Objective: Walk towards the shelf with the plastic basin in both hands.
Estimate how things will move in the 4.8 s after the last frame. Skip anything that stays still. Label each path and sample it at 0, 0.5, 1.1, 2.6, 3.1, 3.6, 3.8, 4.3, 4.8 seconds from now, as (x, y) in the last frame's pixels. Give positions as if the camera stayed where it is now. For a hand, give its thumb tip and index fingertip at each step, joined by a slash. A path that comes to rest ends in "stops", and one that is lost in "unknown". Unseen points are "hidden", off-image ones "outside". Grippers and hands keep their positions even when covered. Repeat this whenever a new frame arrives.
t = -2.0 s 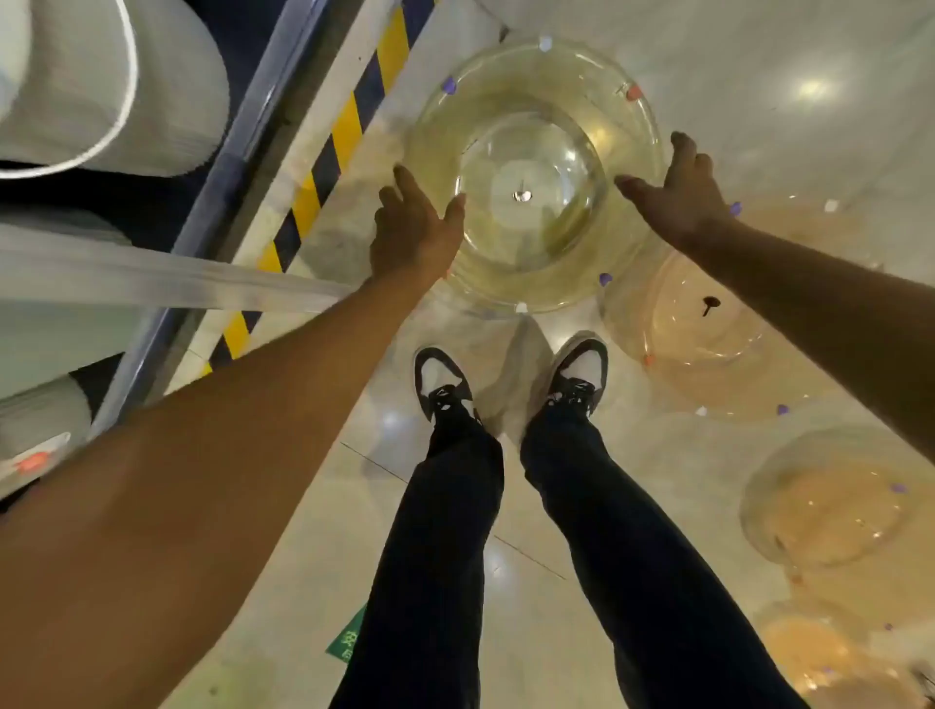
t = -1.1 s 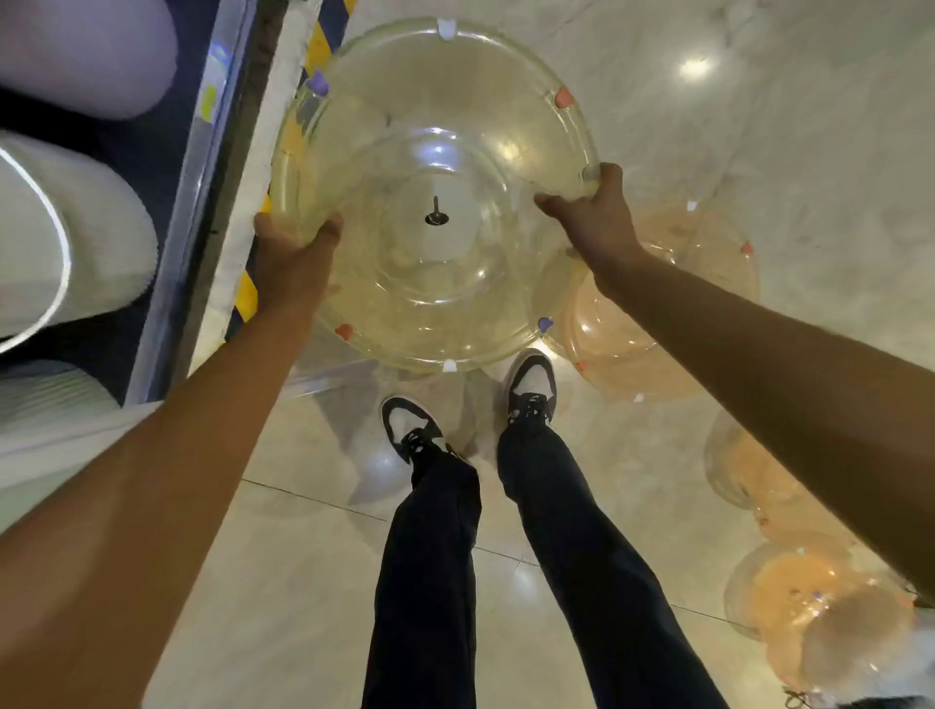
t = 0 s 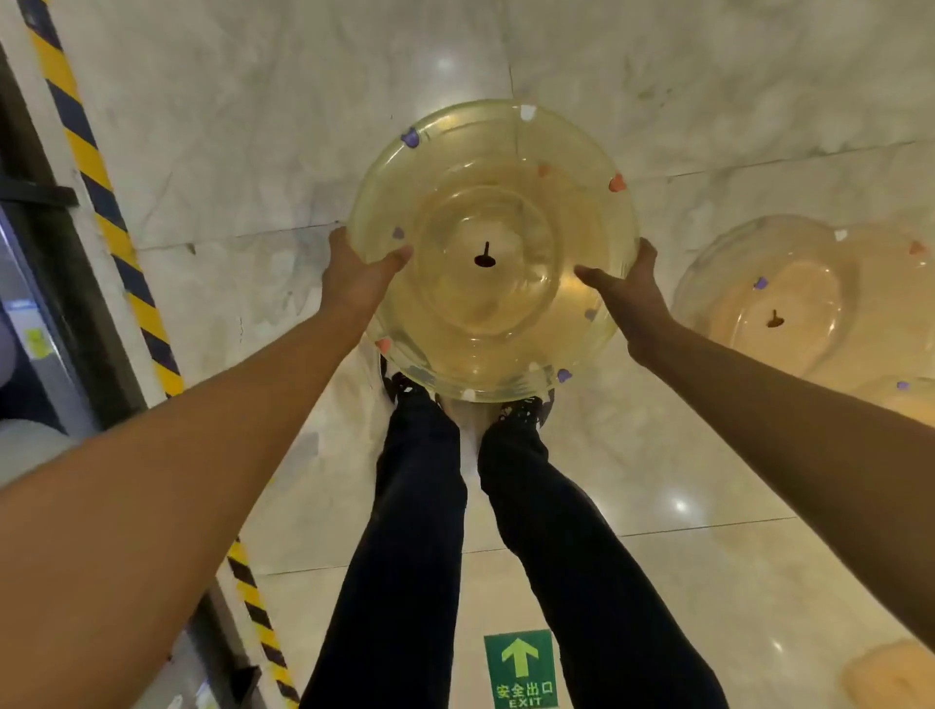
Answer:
transparent yellow plastic basin: (492, 251) (492, 265) (748, 267) (872, 337) (856, 340) outside outside outside outside
transparent orange plastic basin: (500, 270) (492, 275) (738, 277) hidden hidden hidden hidden hidden hidden
transparent orange plastic basin: (796, 311) (796, 311) (796, 311) (796, 311) (796, 329) outside hidden hidden hidden
transparent orange plastic basin: (898, 401) (898, 401) (898, 401) (898, 401) (898, 401) (898, 401) (898, 401) (898, 401) (854, 446)
left hand: (410, 247)/(367, 235) (432, 268)/(389, 251) (650, 211)/(546, 128) (896, 298)/(848, 239) (859, 286)/(843, 245) outside outside outside outside
right hand: (578, 271)/(622, 248) (556, 280)/(595, 266) (911, 360)/(910, 343) (888, 404)/(871, 424) (862, 406)/(857, 424) outside outside outside outside/(913, 572)

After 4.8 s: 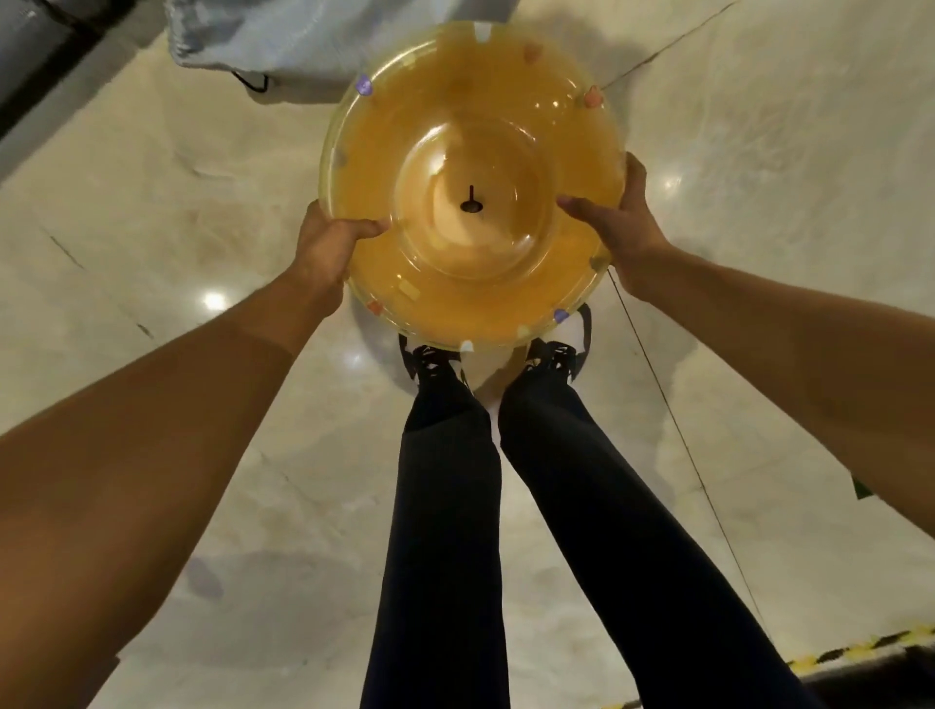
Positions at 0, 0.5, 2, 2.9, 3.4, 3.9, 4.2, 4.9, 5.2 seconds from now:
transparent yellow plastic basin: (473, 190) (507, 180) hidden outside outside hidden hidden outside outside
transparent orange plastic basin: (473, 202) (502, 197) hidden hidden hidden hidden hidden hidden hidden
left hand: (387, 226)/(350, 203) (386, 209)/(361, 184) unknown
right hand: (554, 199)/(615, 157) (626, 182)/(693, 141) unknown

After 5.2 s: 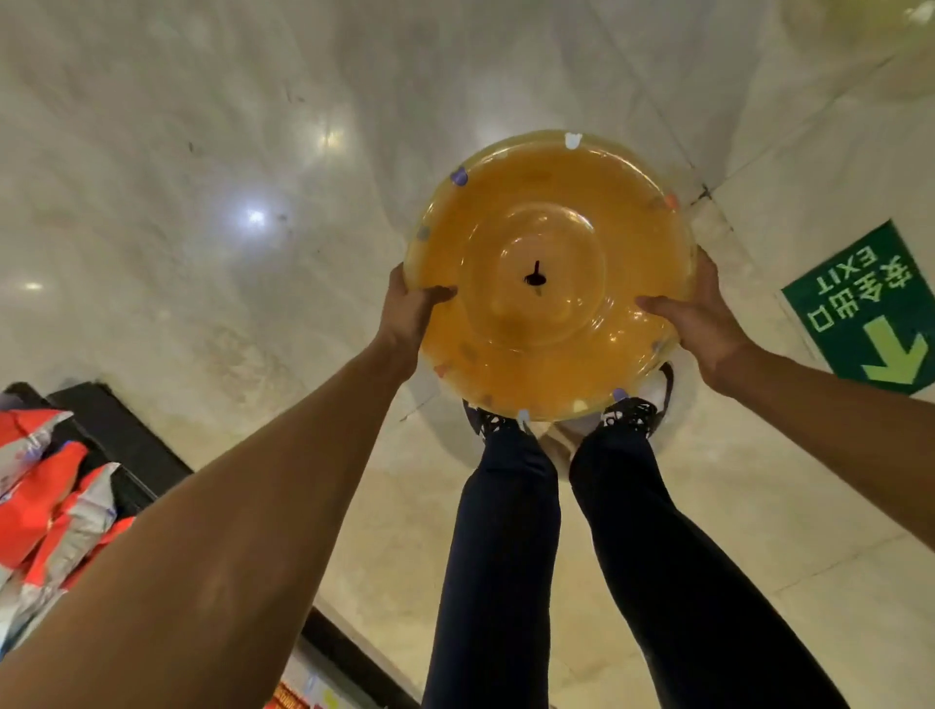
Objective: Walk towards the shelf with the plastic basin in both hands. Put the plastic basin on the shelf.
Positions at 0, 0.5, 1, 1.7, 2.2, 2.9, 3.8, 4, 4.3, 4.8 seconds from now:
transparent yellow plastic basin: (545, 275) (548, 270) outside hidden outside outside hidden hidden hidden hidden
transparent yellow plastic basin: (865, 23) (865, 23) (865, 23) (865, 23) (865, 23) outside hidden hidden hidden hidden
left hand: (464, 280)/(423, 264) (453, 279)/(414, 253) outside unknown
right hand: (635, 301)/(680, 247) (635, 282)/(681, 231) outside unknown

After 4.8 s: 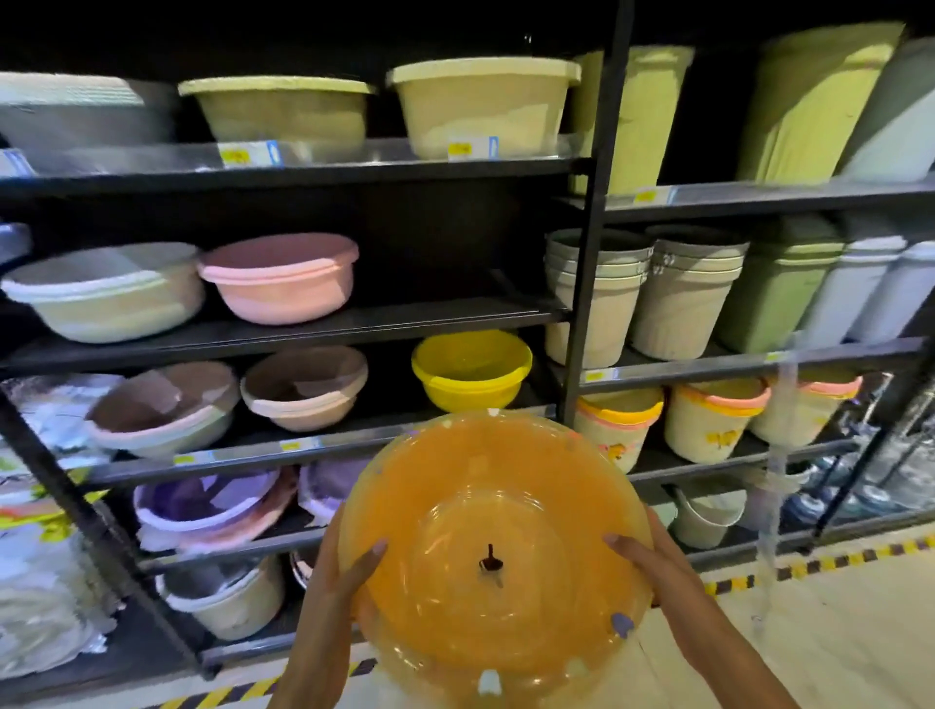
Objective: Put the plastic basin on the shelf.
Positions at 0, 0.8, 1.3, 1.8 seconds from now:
transparent yellow plastic basin: (494, 556) (493, 341) (443, 281) (448, 258)
left hand: (399, 538)/(362, 496) (407, 309)/(381, 298) (367, 254)/(353, 253) (380, 218)/(352, 225)
right hand: (595, 521)/(618, 492) (576, 293)/(578, 291) (507, 237)/(520, 240) (506, 219)/(514, 222)

